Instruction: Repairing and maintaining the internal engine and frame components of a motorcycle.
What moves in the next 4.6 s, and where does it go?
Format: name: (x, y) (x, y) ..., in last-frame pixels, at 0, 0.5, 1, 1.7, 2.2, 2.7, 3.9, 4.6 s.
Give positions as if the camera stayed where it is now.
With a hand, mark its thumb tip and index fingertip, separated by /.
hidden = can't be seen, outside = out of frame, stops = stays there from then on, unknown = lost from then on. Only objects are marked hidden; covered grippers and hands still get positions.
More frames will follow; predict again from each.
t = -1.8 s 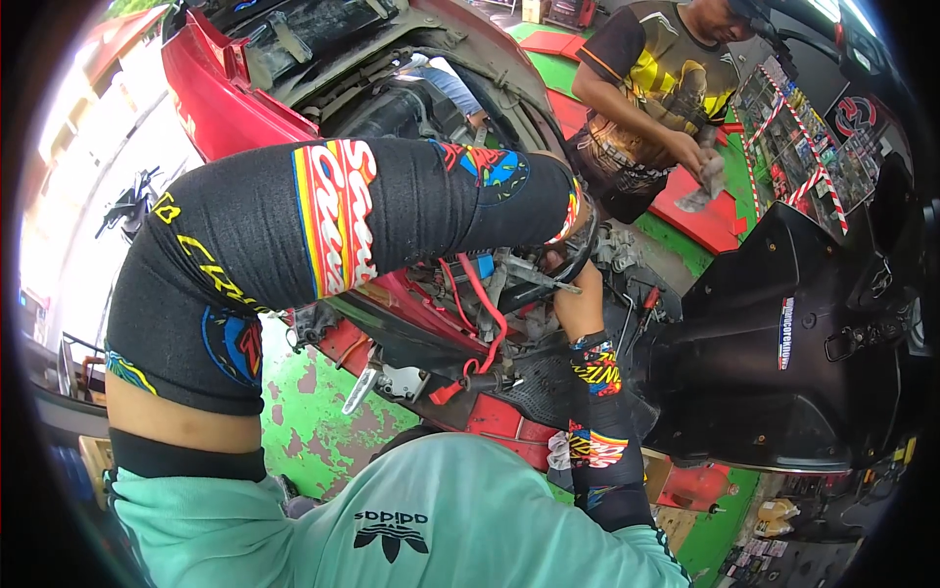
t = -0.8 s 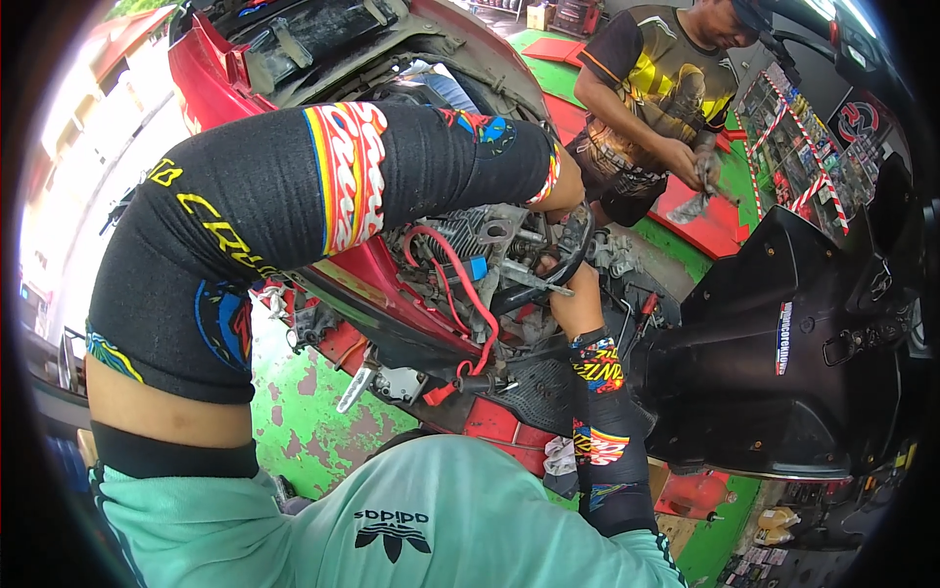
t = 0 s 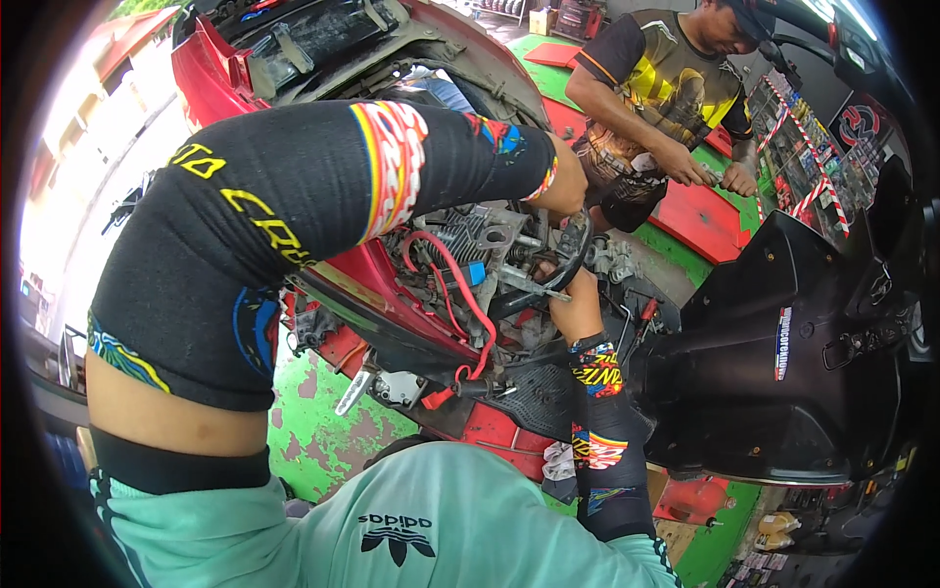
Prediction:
left hand: (546, 220)/(548, 204) (504, 287)/(513, 274) (548, 214)/(543, 198) (505, 271)/(513, 254) (564, 198)/(562, 193) (512, 283)/(514, 265) (525, 261)/(526, 250) (514, 267)/(513, 259)

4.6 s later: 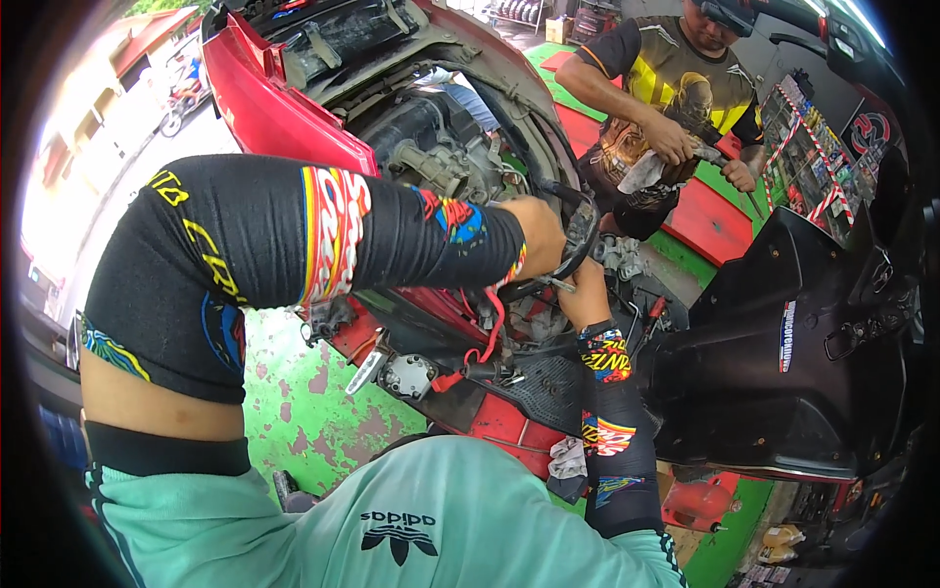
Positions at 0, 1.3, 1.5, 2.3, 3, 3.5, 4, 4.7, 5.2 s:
small metal wrench: hidden (558, 201) (563, 209) (562, 215) hidden hidden hidden hidden (560, 231)
left hand: (525, 257)/(525, 249) (534, 161)/(537, 162) (543, 165)/(551, 165) (547, 176)/(550, 173) (535, 226)/(532, 222) (538, 227)/(531, 223) (526, 243)/(527, 237) (530, 262)/(528, 254) (552, 205)/(552, 198)
right hand: (562, 266)/(559, 257) (564, 255)/(562, 250) (542, 250)/(551, 252) (545, 246)/(550, 253) (575, 264)/(582, 247) (558, 261)/(556, 247) (554, 256)/(552, 256) (546, 263)/(552, 245) (555, 253)/(549, 267)

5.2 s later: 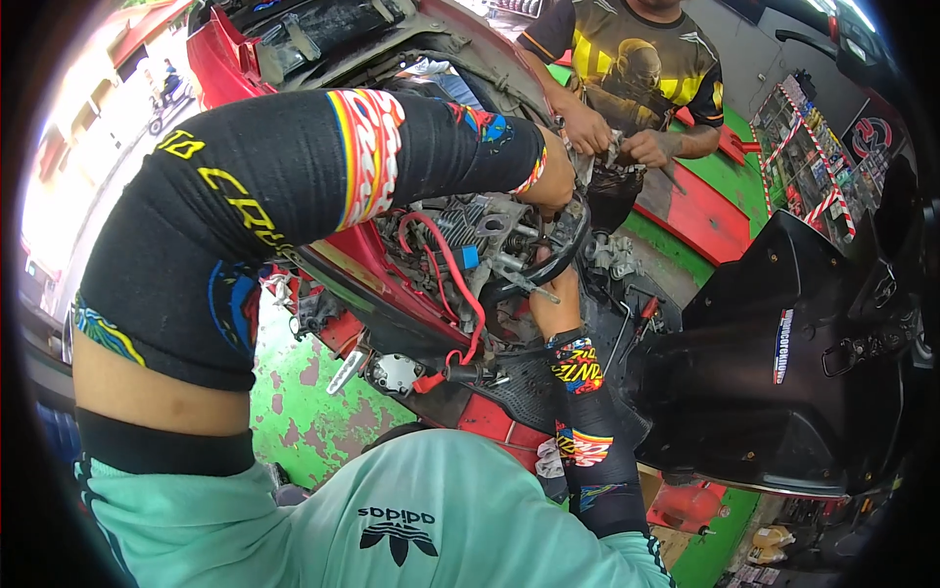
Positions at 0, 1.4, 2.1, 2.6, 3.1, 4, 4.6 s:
left hand: (539, 201)/(540, 194) (502, 275)/(516, 256) (530, 207)/(537, 199) (527, 163)/(533, 156) (517, 168)/(521, 160) (537, 189)/(540, 183) (537, 216)/(539, 209)
right hand: (542, 251)/(537, 265) (539, 254)/(531, 263) (542, 246)/(538, 260) (537, 247)/(537, 251) (529, 245)/(533, 251) (532, 246)/(537, 249) (567, 259)/(562, 245)

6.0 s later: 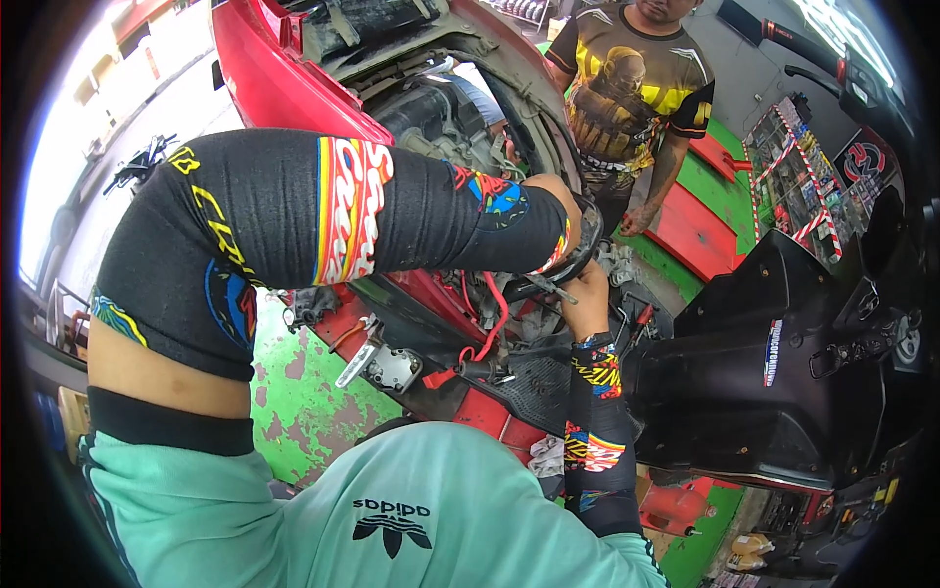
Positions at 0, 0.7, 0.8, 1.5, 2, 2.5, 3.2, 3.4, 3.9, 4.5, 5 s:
left hand: (522, 255)/(527, 244) (550, 206)/(551, 198) (556, 209)/(556, 199) (553, 218)/(549, 205) (565, 211)/(563, 198) (559, 210)/(560, 202) (552, 209)/(550, 199) (548, 210)/(547, 201) (522, 243)/(533, 231) (525, 249)/(535, 236) (534, 219)/(540, 211)

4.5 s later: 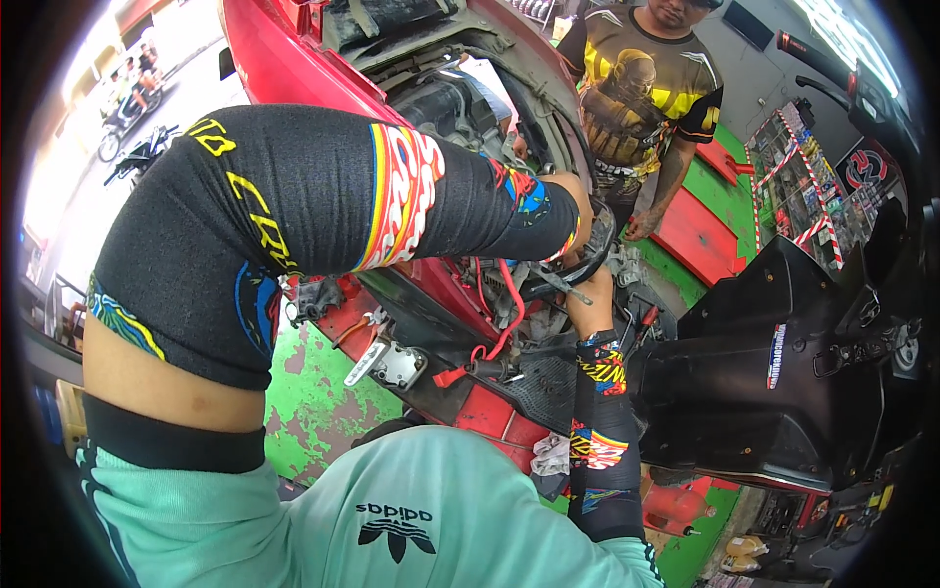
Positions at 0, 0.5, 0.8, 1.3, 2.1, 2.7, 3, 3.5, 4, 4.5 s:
left hand: (538, 248)/(547, 235) (545, 219)/(552, 210) (563, 210)/(565, 203) (540, 247)/(543, 235) (537, 258)/(545, 247) (531, 203)/(537, 194) (530, 181)/(542, 185) stops
right hand: (566, 255)/(561, 265) (566, 252)/(558, 263) (563, 254)/(558, 264) (562, 259)/(558, 265) (561, 261)/(559, 265) (584, 251)/(576, 256) (554, 250)/(558, 254) stops

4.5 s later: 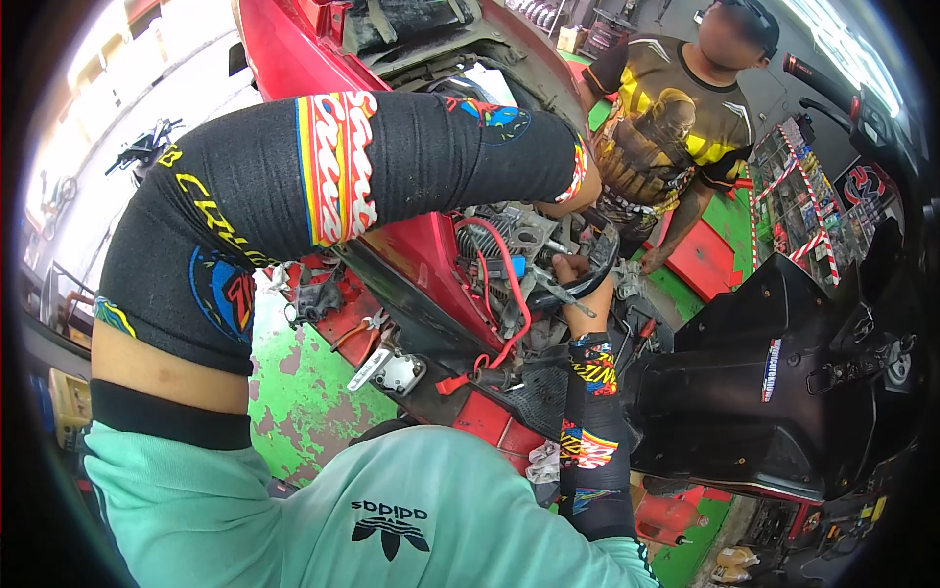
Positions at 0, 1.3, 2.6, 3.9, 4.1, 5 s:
small metal wrench: (579, 232) hidden hidden hidden hidden (573, 258)
left hand: (538, 193)/(549, 198) (551, 231)/(553, 225) (547, 261)/(553, 243) (543, 249)/(540, 242) (546, 245)/(542, 239) (556, 235)/(557, 225)
right hand: (558, 259)/(560, 264) (586, 275)/(585, 265) (568, 270)/(563, 270) (555, 263)/(568, 253) (554, 258)/(566, 246) (557, 259)/(575, 243)

